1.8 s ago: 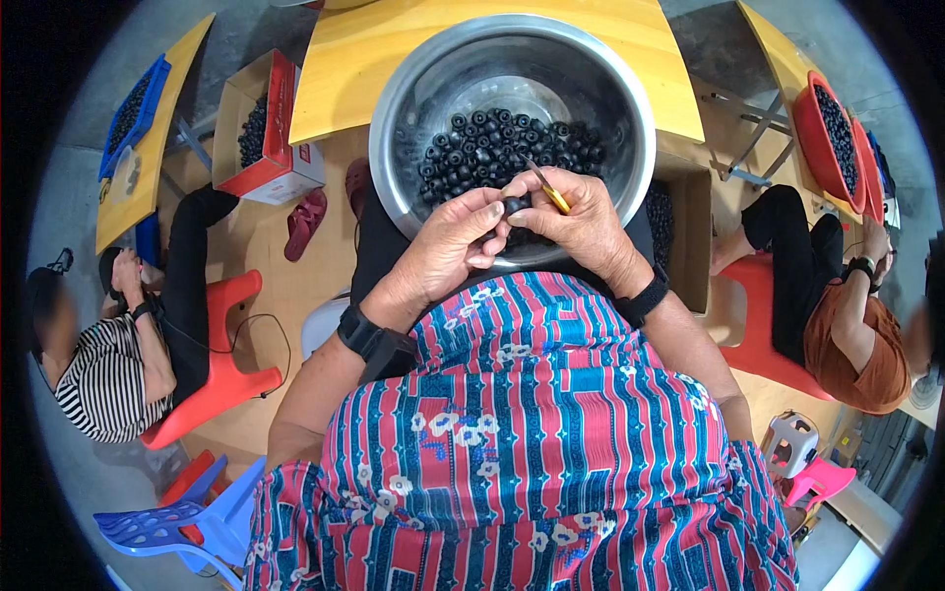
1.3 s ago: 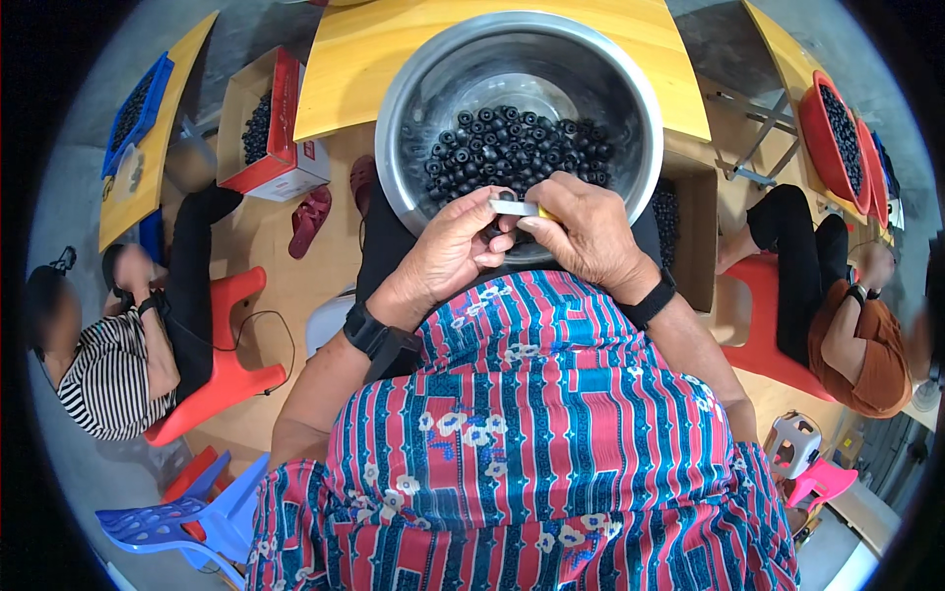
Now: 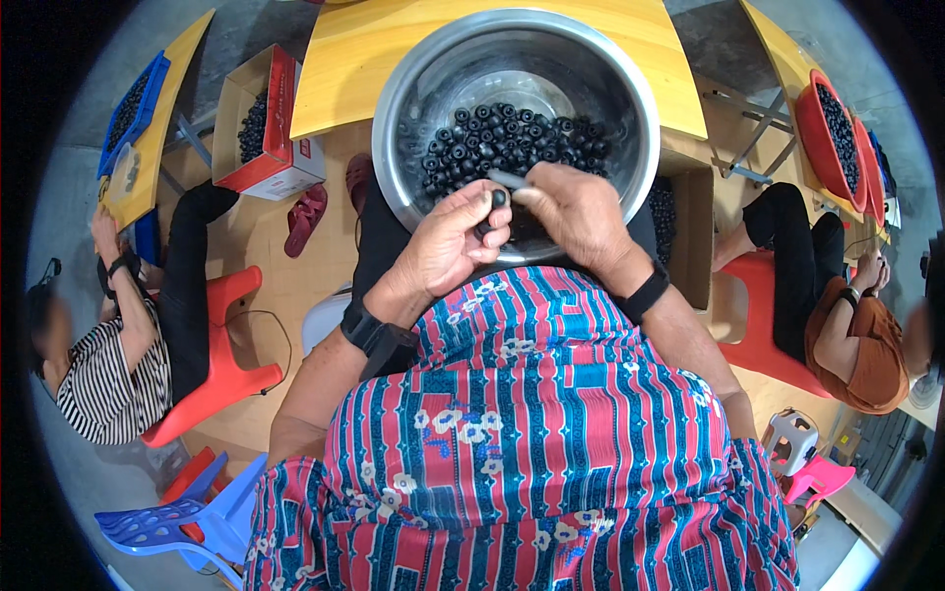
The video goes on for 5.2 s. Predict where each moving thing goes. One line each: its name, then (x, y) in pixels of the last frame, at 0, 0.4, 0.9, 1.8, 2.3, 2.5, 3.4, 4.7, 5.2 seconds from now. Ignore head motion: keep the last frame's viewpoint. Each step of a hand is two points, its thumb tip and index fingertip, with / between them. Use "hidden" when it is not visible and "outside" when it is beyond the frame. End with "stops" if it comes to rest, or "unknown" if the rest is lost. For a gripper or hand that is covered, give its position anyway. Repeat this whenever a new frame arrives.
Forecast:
small knife with yellow handle: (517, 183) (550, 182) (526, 197) (589, 245) (558, 176) (549, 183) (574, 177) (525, 209) (526, 204)
black round fruit: hidden hidden hidden hidden hidden hidden (530, 196) (508, 194) (510, 195)
left hand: (485, 192)/(504, 194) (485, 190)/(502, 196) (489, 194)/(506, 189) (637, 161)/(646, 164) (474, 187)/(491, 178) (477, 186)/(494, 178) (514, 201)/(524, 181) (496, 189)/(516, 194) (502, 192)/(519, 199)
right hand: (524, 195)/(542, 193) (525, 190)/(523, 172) (512, 205)/(506, 179) (593, 226)/(591, 203) (561, 188)/(560, 176) (556, 199)/(558, 178) (540, 204)/(538, 165) (525, 221)/(543, 211) (524, 217)/(544, 208)

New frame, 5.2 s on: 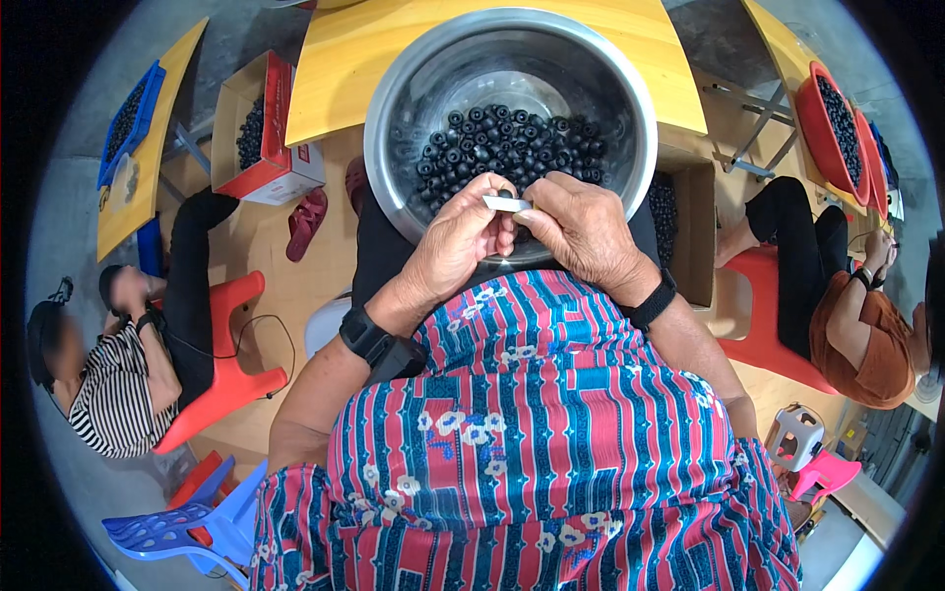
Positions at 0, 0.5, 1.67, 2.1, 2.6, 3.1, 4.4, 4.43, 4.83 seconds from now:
small knife with yellow handle: (521, 205) (525, 175) (537, 192) (535, 203) (516, 226) (569, 168) (510, 187) (512, 187) (552, 166)
black round fruit: (505, 197) (503, 204) (513, 211) (503, 200) (486, 190) (469, 180) hidden hidden hidden
left hand: (497, 194)/(514, 201) (495, 193)/(509, 205) (508, 204)/(523, 212) (490, 194)/(514, 194) (475, 189)/(497, 189) (453, 177)/(476, 179) (459, 177)/(470, 182) (460, 177)/(471, 182) (501, 194)/(509, 179)
right hand: (520, 218)/(540, 208) (532, 187)/(549, 189) (517, 204)/(529, 217) (522, 211)/(510, 183) (523, 223)/(494, 185) (548, 177)/(550, 158) (517, 206)/(517, 188) (518, 205)/(518, 186) (522, 196)/(529, 180)

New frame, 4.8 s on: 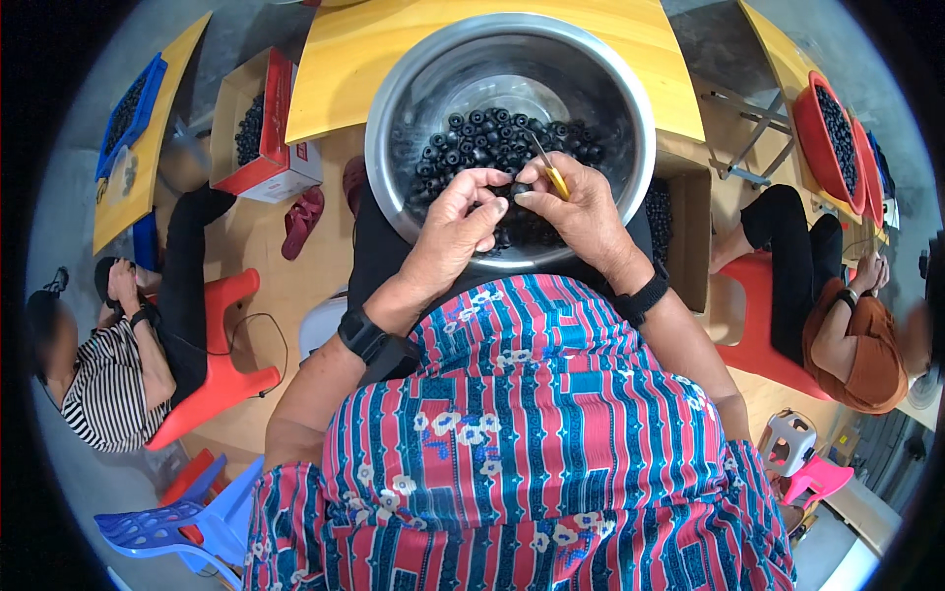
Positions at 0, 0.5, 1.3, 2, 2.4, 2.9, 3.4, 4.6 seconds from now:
small knife with yellow handle: (551, 170) (536, 184) (522, 198) (512, 206) (508, 194) (532, 191) (510, 221) (522, 197)
black round fruit: (520, 191) (506, 201) (495, 197) (497, 197) (493, 201) (491, 195) hidden hidden
left hand: (500, 197)/(508, 183) (492, 188)/(502, 198) (481, 188)/(502, 198) (486, 197)/(503, 202) (485, 193)/(503, 200) (476, 189)/(496, 195) (470, 189)/(491, 189) (461, 182)/(479, 194)
right hand: (520, 200)/(527, 184) (506, 216)/(504, 196) (519, 214)/(532, 203) (510, 221)/(527, 208) (512, 210)/(529, 203) (514, 206)/(509, 173) (516, 225)/(485, 184) (541, 204)/(533, 197)

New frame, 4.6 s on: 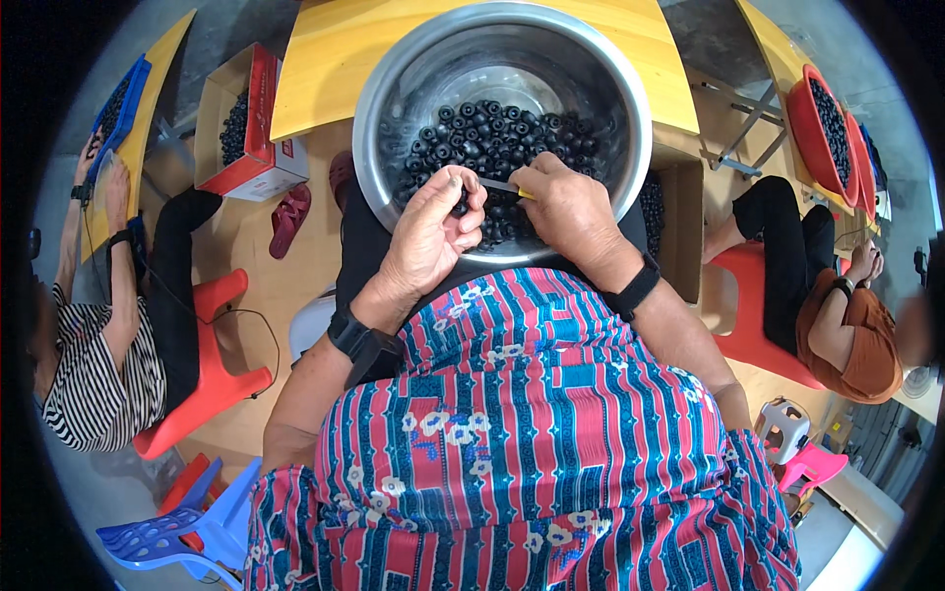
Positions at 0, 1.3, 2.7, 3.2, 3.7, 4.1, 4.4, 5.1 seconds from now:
small knife with yellow handle: (514, 189) (513, 186) (508, 187) (531, 174) (515, 176) (502, 189) (512, 181) (525, 193)
left hand: (452, 176)/(470, 187) (467, 184)/(474, 199) (448, 172)/(475, 191) (462, 175)/(486, 181) (462, 177)/(484, 183) (460, 176)/(480, 183) (461, 175)/(481, 182) (486, 191)/(502, 193)
right hand: (533, 196)/(525, 189) (517, 210)/(520, 186) (518, 206)/(514, 191) (531, 189)/(520, 174) (528, 191)/(529, 181) (521, 198)/(522, 193) (518, 201)/(514, 181) (504, 214)/(489, 164)

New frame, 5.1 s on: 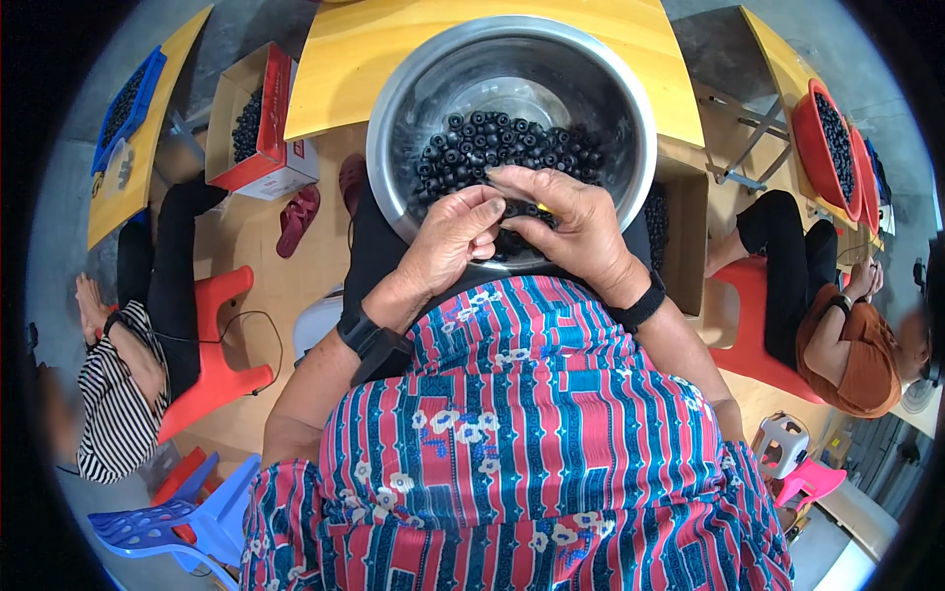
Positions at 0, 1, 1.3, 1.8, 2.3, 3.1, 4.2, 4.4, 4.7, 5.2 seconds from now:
small knife with yellow handle: (533, 202) (505, 207) (503, 206) (506, 205) (537, 167) (503, 221) (522, 167) (521, 170) (518, 171) (543, 163)
black round fruit: (511, 208) (492, 195) (493, 195) (495, 194) (494, 201) hidden (480, 209) stops
left hand: (495, 199)/(511, 201) (478, 191)/(483, 200) (479, 194)/(485, 201) (480, 199)/(494, 197) (481, 198)/(501, 204) (469, 188)/(487, 188) stops
right hand: (512, 222)/(499, 173) (503, 225)/(521, 209) (503, 222)/(522, 208) (504, 219)/(522, 206) (534, 181)/(546, 183) (512, 223)/(485, 183) (523, 176)/(520, 158) (527, 176)/(522, 159) (525, 182)/(522, 163) (520, 181)/(524, 165)

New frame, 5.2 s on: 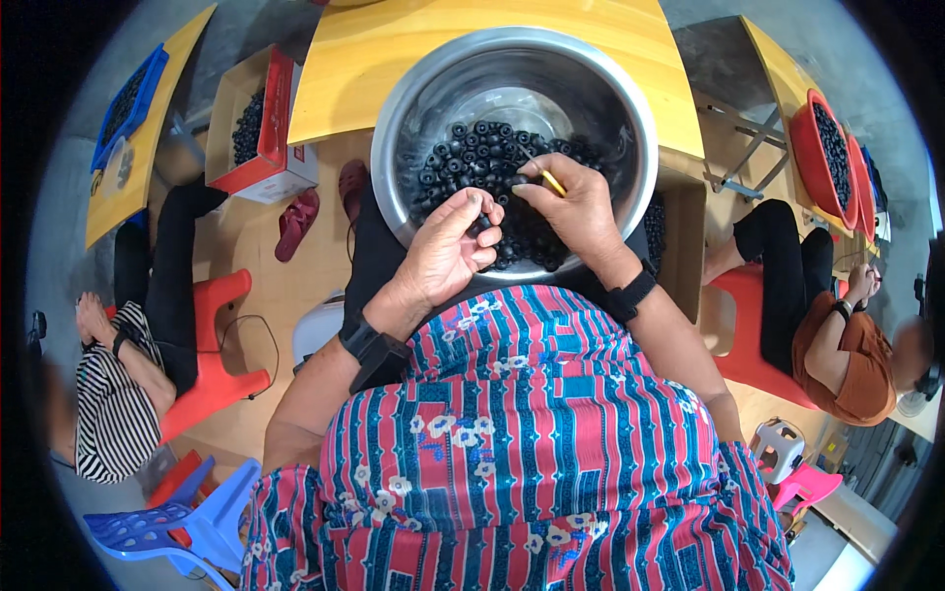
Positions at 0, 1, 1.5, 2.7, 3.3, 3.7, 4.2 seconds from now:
small knife with yellow handle: (543, 173) (529, 194) (532, 193) (508, 217) (523, 209) (511, 226) (528, 211)
black round fruit: (518, 182) (505, 209) (500, 209) (497, 207) (495, 206) (492, 205) (488, 202)
left hand: (472, 196)/(488, 200) (489, 211)/(503, 203) (486, 207)/(507, 203) (485, 210)/(501, 203) (483, 207)/(499, 201) (477, 204)/(495, 196) (478, 200)/(495, 198)
right hand: (520, 191)/(525, 175) (508, 221)/(500, 197) (514, 216)/(509, 196) (509, 228)/(524, 216) (513, 215)/(504, 185) (518, 229)/(489, 192) (515, 222)/(511, 198)

